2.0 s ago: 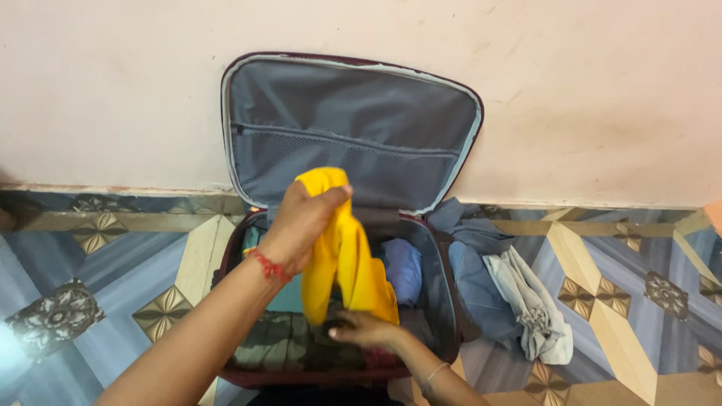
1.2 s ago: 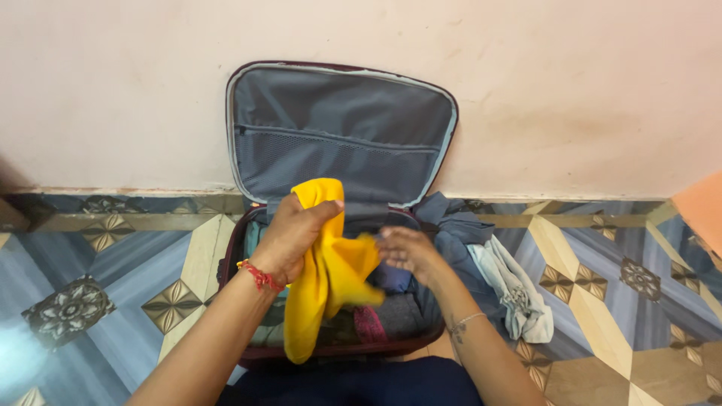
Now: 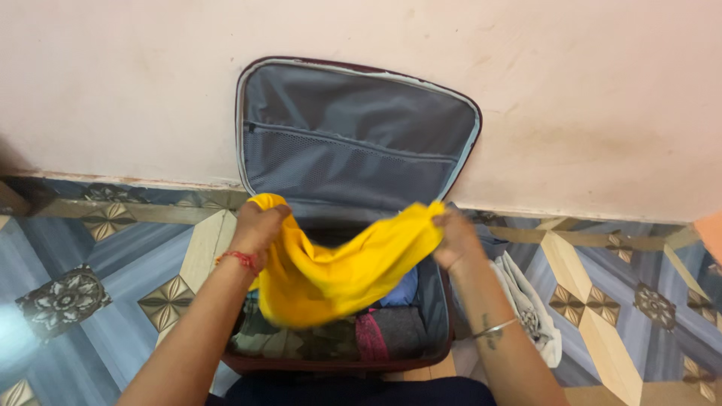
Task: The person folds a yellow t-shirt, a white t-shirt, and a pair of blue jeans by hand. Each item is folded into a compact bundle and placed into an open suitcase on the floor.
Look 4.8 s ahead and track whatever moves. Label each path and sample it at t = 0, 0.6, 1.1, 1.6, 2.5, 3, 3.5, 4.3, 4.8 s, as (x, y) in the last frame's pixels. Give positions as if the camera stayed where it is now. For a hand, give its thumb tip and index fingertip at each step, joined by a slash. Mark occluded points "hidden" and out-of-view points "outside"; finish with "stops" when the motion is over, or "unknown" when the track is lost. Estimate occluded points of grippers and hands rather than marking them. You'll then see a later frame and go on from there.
yellow t-shirt: (342, 271) (345, 266) (340, 256) (344, 251) (339, 234) (317, 238) (325, 234) (338, 236) (365, 263)
left hand: (288, 206)/(287, 205) (268, 222)/(256, 225) (245, 218)/(227, 220) (225, 209)/(229, 198) (186, 195)/(200, 179) (167, 190)/(168, 183) (179, 193)/(169, 190) (200, 172)/(194, 183) (331, 212)/(335, 222)
right hand: (432, 216)/(425, 205) (443, 224)/(440, 223) (457, 232)/(453, 223) (484, 224)/(482, 209) (474, 215)/(487, 199) (458, 228)/(463, 213) (476, 222)/(480, 211) (480, 211)/(474, 214) (409, 218)/(405, 218)

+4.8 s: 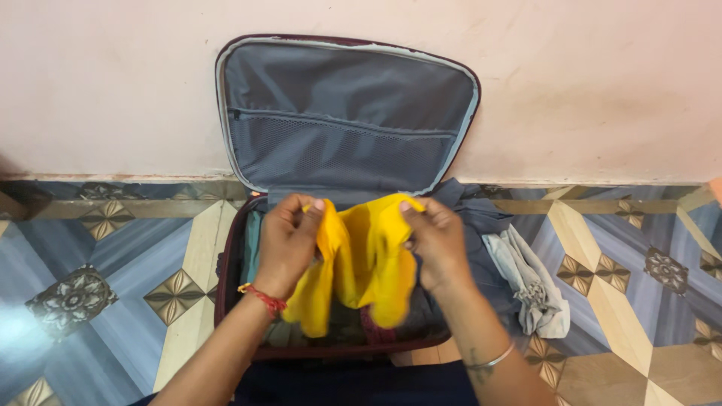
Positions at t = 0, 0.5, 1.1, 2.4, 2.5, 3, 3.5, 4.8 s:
yellow t-shirt: (359, 257) (342, 281) (345, 281) (361, 231) (365, 242) (388, 260) (384, 253) (321, 258)
left hand: (319, 205)/(325, 214) (339, 229)/(342, 230) (343, 240)/(359, 230) (291, 225)/(297, 210) (302, 246)/(317, 217) (321, 295)/(385, 242) (345, 275)/(371, 227) (315, 224)/(287, 186)
right hand: (405, 207)/(401, 207) (360, 231)/(352, 230) (354, 232)/(353, 228) (444, 191)/(439, 187) (448, 191)/(443, 186) (450, 192)/(445, 187) (442, 189)/(437, 187) (321, 273)/(335, 231)

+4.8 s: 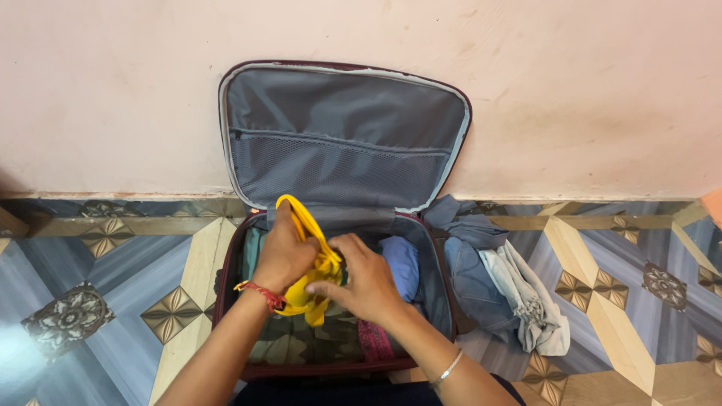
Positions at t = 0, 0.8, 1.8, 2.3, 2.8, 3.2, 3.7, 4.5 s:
yellow t-shirt: (316, 271) (344, 295) (325, 268) (345, 267) (314, 279) (318, 274) (330, 285) (358, 265)
left hand: (311, 237)/(284, 201) (336, 256)/(333, 228) (309, 224)/(310, 211) (320, 231)/(321, 215) (308, 216)/(306, 202) (302, 210)/(296, 197) (308, 217)/(282, 196) (352, 277)/(355, 194)
right hand: (316, 286)/(330, 244) (357, 247)/(347, 231) (358, 286)/(346, 245) (371, 237)/(377, 221) (331, 308)/(318, 250) (322, 301)/(311, 273) (347, 267)/(339, 239) (384, 223)/(369, 220)

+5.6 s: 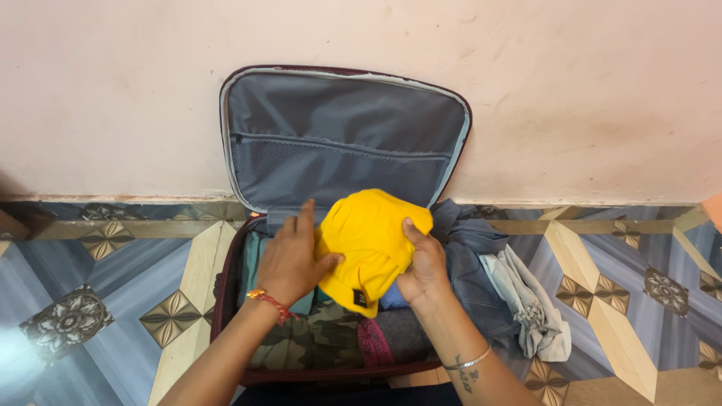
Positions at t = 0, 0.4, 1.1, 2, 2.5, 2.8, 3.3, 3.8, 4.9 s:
yellow t-shirt: (368, 246) (384, 228) (356, 225) (334, 244) (339, 243) (342, 245) (337, 257) (346, 254) (352, 216)
left hand: (337, 259)/(306, 203) (342, 233)/(331, 229) (336, 220)/(328, 199) (331, 232)/(341, 217) (313, 217)/(341, 216) (306, 207)/(333, 212) (294, 204)/(318, 200) (317, 238)/(346, 205) (353, 246)/(357, 214)
right hand: (408, 220)/(396, 212) (436, 214)/(408, 199) (380, 232)/(370, 218) (375, 235)/(351, 224) (368, 249)/(350, 232) (357, 252)/(344, 236) (335, 274)/(334, 238) (360, 271)/(357, 218) (372, 235)/(374, 215)

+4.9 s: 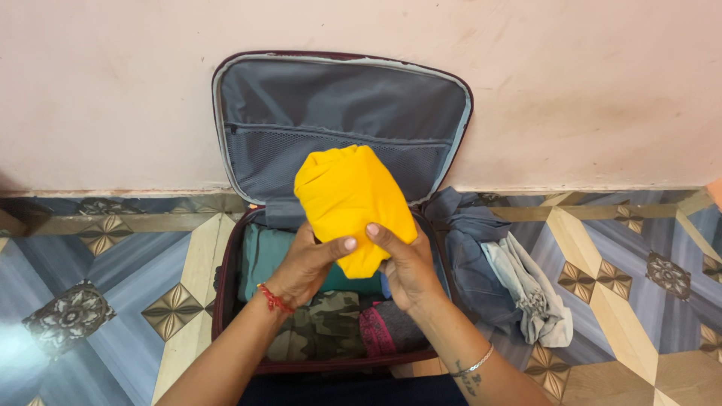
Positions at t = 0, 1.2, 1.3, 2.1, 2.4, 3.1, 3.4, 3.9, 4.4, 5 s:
yellow t-shirt: (352, 206) (351, 240) (352, 241) (337, 250) (345, 254) (332, 242) stops
left hand: (353, 238)/(357, 205) (332, 248)/(342, 228) (334, 251)/(344, 230) (341, 247)/(338, 238) (341, 245)/(335, 235) (343, 255)/(350, 234) (339, 263)/(346, 235) (332, 268)/(340, 247) (304, 313)/(320, 302) (285, 326)/(298, 308)
right hand: (373, 227)/(374, 206) (398, 242)/(394, 227) (397, 245)/(393, 231) (403, 237)/(399, 230) (402, 237)/(399, 232) (403, 235)/(401, 232) (403, 232)/(401, 230) (463, 254)/(462, 245) (486, 314)/(501, 301) (516, 302)/(514, 305)

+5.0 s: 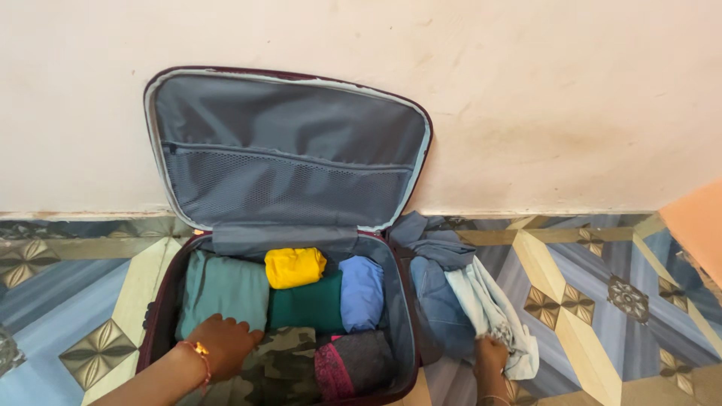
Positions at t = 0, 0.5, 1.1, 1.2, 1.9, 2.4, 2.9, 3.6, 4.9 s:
white garment: (494, 316) (554, 282) (243, 328) (239, 328) (319, 315) (313, 322) (254, 353) (249, 320) (222, 302)
left hand: (234, 363)/(252, 341) (287, 337)/(305, 289) (268, 236)/(284, 227) (262, 227)/(278, 219) (323, 291)/(296, 238) (306, 274)/(316, 245) (274, 242)/(283, 236) (204, 211)/(212, 199) (151, 217)/(164, 194)
right hand: (482, 325)/(480, 328) (520, 225)/(528, 216) (337, 270)/(329, 238) (308, 318)/(301, 288) (375, 249)/(363, 245) (403, 236)/(385, 223) (272, 320)/(295, 286) (325, 273)/(307, 268) (310, 313)/(321, 291)

